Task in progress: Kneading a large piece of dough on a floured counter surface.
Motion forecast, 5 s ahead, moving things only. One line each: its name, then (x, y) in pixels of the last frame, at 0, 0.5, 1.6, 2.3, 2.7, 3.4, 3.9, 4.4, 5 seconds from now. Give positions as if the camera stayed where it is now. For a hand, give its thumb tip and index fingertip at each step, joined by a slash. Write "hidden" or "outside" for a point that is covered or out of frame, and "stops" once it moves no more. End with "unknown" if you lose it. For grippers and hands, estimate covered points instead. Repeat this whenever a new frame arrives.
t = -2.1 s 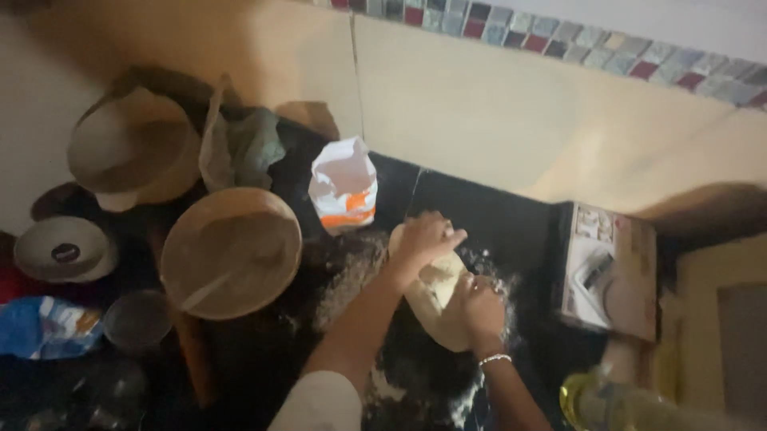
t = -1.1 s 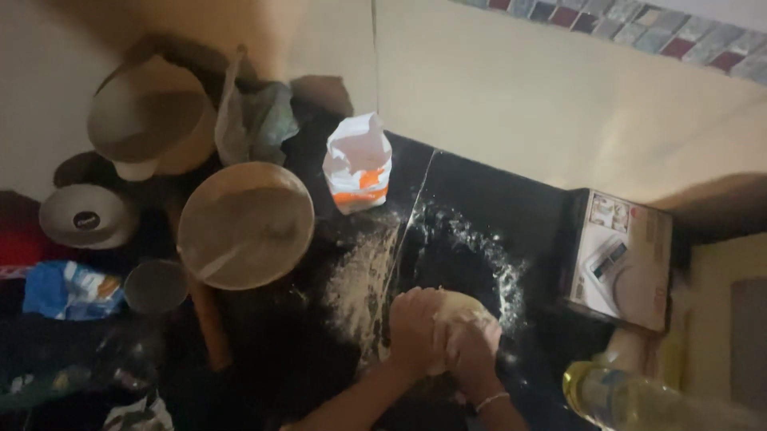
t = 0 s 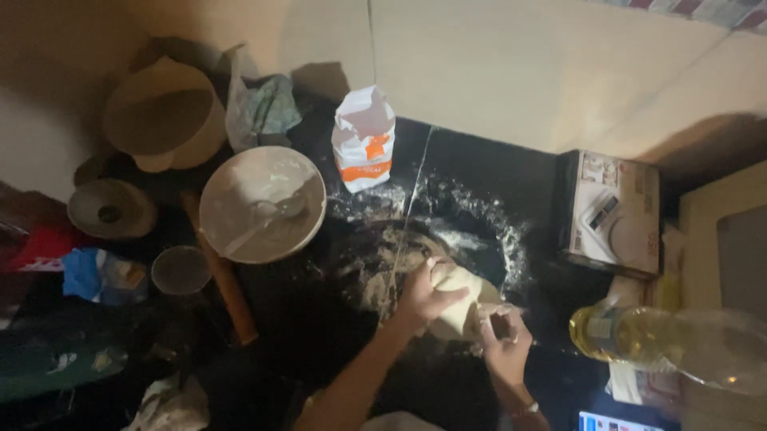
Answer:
large lump of pale dough: (460, 302) (444, 304) (446, 242) (434, 304) (436, 252) (431, 254) (439, 284) (439, 279) (434, 244)
left hand: (463, 297)/(455, 266) (442, 284)/(430, 269) (452, 207)/(440, 207) (440, 303)/(432, 279) (436, 228)/(431, 215) (408, 213)/(406, 205) (444, 338)/(423, 298) (431, 334)/(431, 327) (423, 311)/(428, 290)
right hand: (480, 318)/(483, 312) (461, 308)/(454, 288) (466, 191)/(463, 200) (472, 315)/(464, 313) (450, 240)/(451, 230) (442, 235)/(444, 239) (463, 241)/(458, 251) (427, 270)/(435, 279) (417, 181)/(431, 185)

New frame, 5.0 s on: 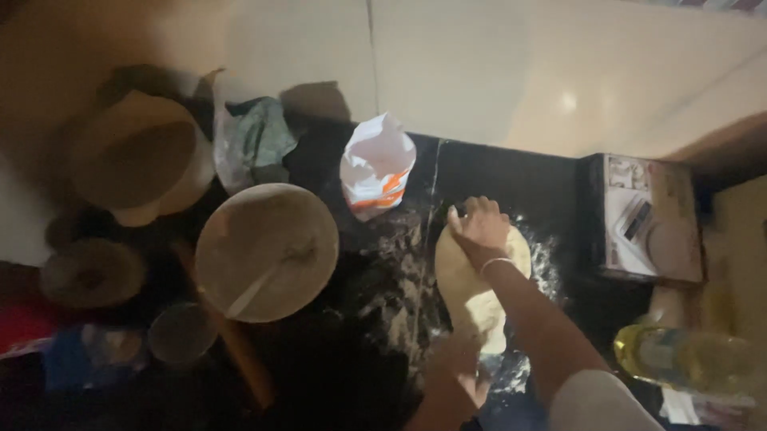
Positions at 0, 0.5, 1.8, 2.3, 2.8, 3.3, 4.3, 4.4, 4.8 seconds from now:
large lump of pale dough: (479, 285) (475, 342) (520, 327) (482, 295) (515, 332) (526, 326) (491, 284) (485, 277) (486, 300)
left hand: (477, 361)/(480, 338) (490, 401)/(484, 367) (512, 396)/(511, 366) (434, 361)/(439, 344) (492, 372)/(464, 336) (526, 369)/(520, 324) (422, 361)/(420, 349) (411, 366)/(410, 355) (437, 358)/(429, 363)
right hand: (452, 216)/(466, 217) (443, 343)/(463, 356) (495, 354)/(508, 349) (423, 270)/(430, 272) (470, 354)/(484, 363) (521, 260)/(506, 247) (465, 242)/(473, 235) (462, 216)/(473, 199) (476, 269)/(484, 269)

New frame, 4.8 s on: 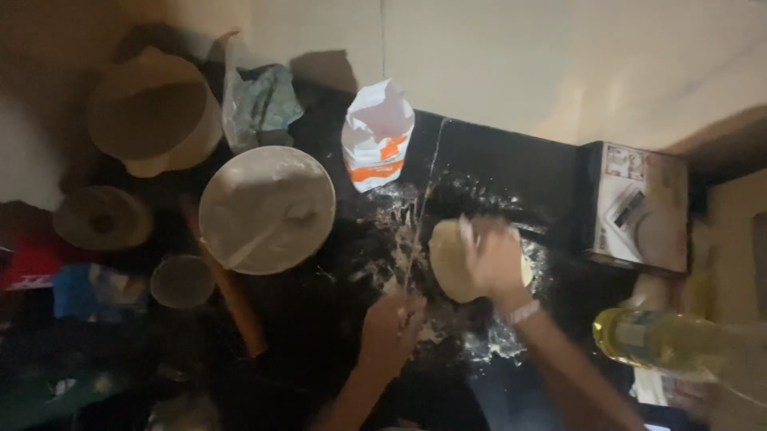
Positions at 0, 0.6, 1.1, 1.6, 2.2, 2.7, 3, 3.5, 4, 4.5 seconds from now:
large lump of pale dough: (472, 260) (487, 272) (475, 218) (469, 301) (478, 300) (475, 232) (453, 262) (471, 322) (462, 279) (458, 277)
left hand: (420, 310)/(412, 314) (494, 279)/(485, 267) (486, 176)/(477, 186) (497, 234)/(480, 250) (483, 300)/(478, 276) (502, 198)/(493, 192) (489, 204)/(467, 215) (460, 294)/(448, 302) (475, 245)/(470, 236) (498, 217)/(479, 237)
right hand: (464, 229)/(472, 231) (491, 270)/(496, 268) (493, 186)/(498, 201) (503, 245)/(488, 243) (482, 298)/(469, 283) (511, 214)/(508, 210) (489, 266)/(486, 267) (468, 322)/(463, 301) (489, 269)/(489, 260) (505, 253)/(500, 254)

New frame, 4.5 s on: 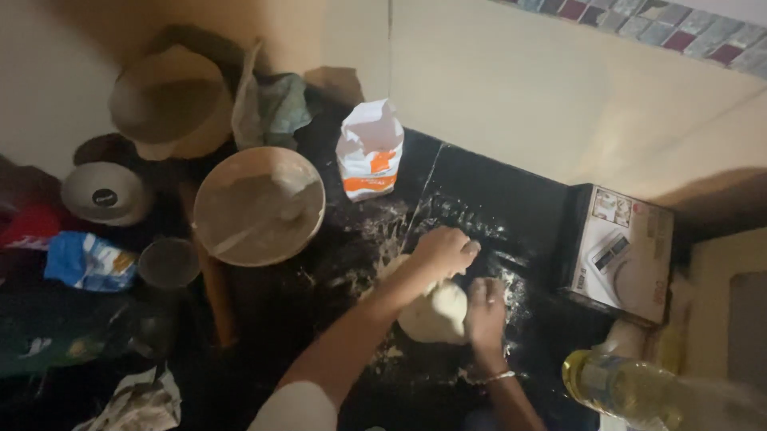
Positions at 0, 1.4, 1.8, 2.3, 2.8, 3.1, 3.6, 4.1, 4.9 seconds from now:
large lump of pale dough: (429, 302) (432, 287) (415, 341) (432, 330) (453, 275) (441, 264) (427, 318) (424, 345) (438, 271)
left hand: (476, 248)/(454, 266) (467, 233)/(453, 238) (419, 349)/(413, 350) (439, 326)/(441, 310) (454, 247)/(452, 235) (467, 227)/(455, 232) (448, 290)/(435, 305) (437, 349)/(423, 317) (466, 234)/(457, 230)
right hand: (479, 285)/(475, 286) (421, 323)/(421, 320) (445, 364)/(479, 332) (438, 334)/(440, 315) (478, 244)/(472, 250) (477, 248)/(477, 252) (463, 282)/(451, 277) (439, 349)/(441, 332) (473, 268)/(472, 272)

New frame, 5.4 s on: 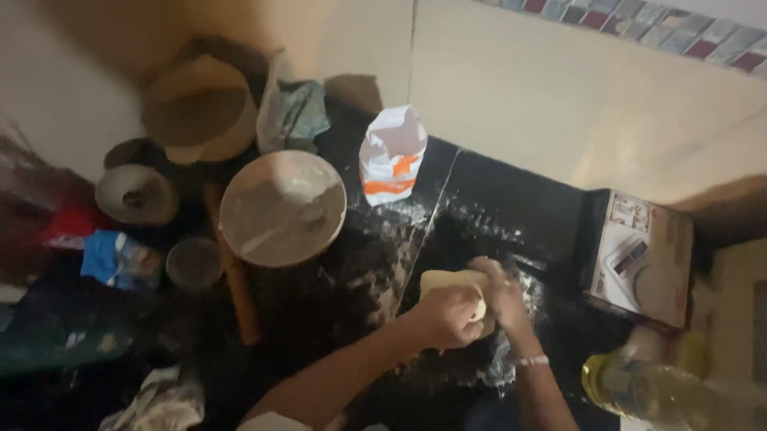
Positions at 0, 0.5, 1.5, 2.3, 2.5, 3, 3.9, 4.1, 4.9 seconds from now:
large lump of pale dough: (457, 302) (454, 338) (452, 284) (451, 331) (456, 314) (462, 254) (456, 334) (457, 304) (451, 279)
left hand: (474, 310)/(463, 313) (466, 343)/(464, 313) (481, 237)/(466, 238) (464, 344)/(458, 313) (476, 297)/(462, 275) (485, 207)/(479, 198) (456, 341)/(458, 318) (473, 285)/(468, 267) (464, 230)/(460, 231)
right hand: (493, 271)/(478, 262) (495, 344)/(482, 337) (473, 284)/(486, 289) (457, 356)/(459, 341) (466, 302)/(470, 289) (482, 236)/(489, 237) (456, 350)/(454, 334) (470, 309)/(469, 296) (490, 259)/(487, 279)

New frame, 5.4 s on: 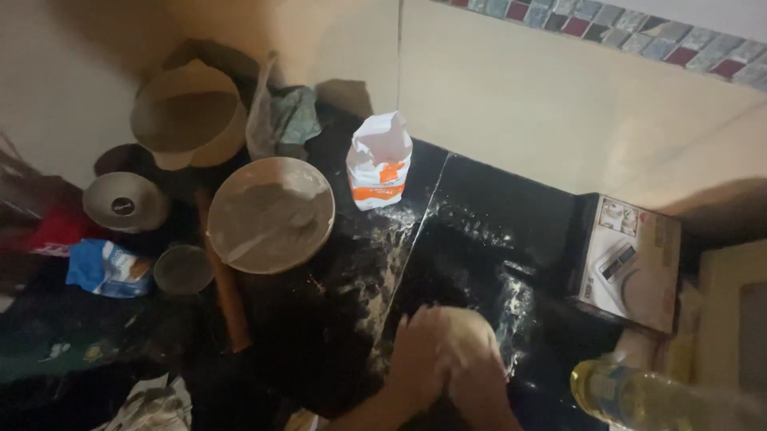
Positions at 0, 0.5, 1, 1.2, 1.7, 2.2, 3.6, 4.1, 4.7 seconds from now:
large lump of pale dough: (454, 339) (475, 297) (465, 295) (452, 319) (439, 328) (439, 328) (454, 333) (429, 342) (365, 303)
left hand: (450, 346)/(444, 314) (471, 272)/(460, 240) (465, 272)/(459, 260) (423, 342)/(419, 322) (352, 332)/(355, 330) (312, 321)/(315, 314) (428, 326)/(432, 304) (455, 381)/(466, 363) (353, 293)/(326, 275)
right hand: (410, 291)/(409, 285) (466, 288)/(461, 268) (471, 296)/(477, 268) (453, 379)/(451, 346) (390, 210)/(376, 189) (369, 156)/(383, 151) (386, 160)/(388, 171) (453, 251)/(453, 244) (460, 318)/(457, 312)

